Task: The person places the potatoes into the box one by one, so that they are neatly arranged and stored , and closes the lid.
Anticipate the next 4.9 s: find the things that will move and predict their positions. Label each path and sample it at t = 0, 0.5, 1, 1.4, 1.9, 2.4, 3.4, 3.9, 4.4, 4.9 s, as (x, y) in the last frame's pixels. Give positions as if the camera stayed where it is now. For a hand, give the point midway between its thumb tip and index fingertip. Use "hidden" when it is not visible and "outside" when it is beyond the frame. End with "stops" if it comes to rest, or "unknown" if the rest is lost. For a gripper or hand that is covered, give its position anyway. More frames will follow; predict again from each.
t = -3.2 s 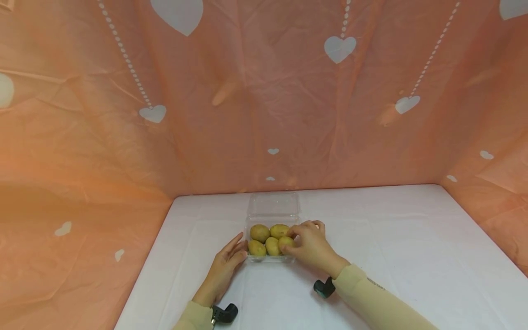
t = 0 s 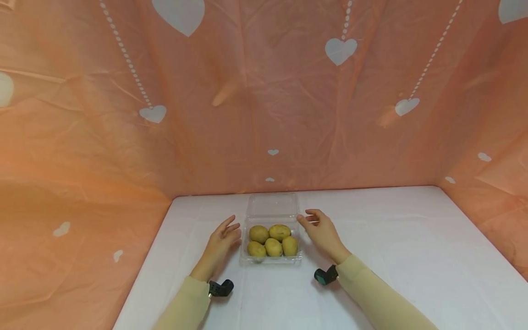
left hand: (233, 224) (238, 215) (243, 214) (244, 212) (243, 208) (241, 205) (236, 215) (236, 220) (238, 228) (239, 237)
right hand: (298, 214) (297, 210) (294, 209) (293, 207) (294, 203) (298, 203) (300, 214) (301, 224) (300, 237) (301, 248)

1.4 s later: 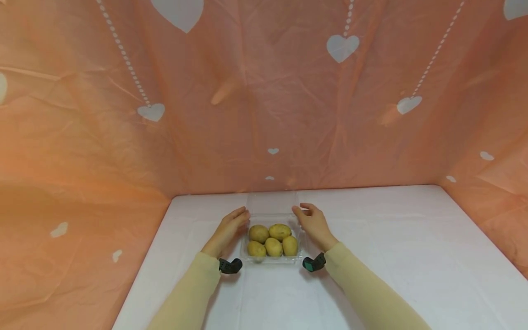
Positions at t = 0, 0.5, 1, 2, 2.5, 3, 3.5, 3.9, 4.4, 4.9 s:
left hand: (244, 211) (242, 208) (241, 204) (235, 215) (236, 220) (237, 227) (238, 237) (241, 245) stops
right hand: (293, 206) (295, 202) (299, 202) (301, 214) (302, 223) (301, 236) (301, 248) (299, 254) stops

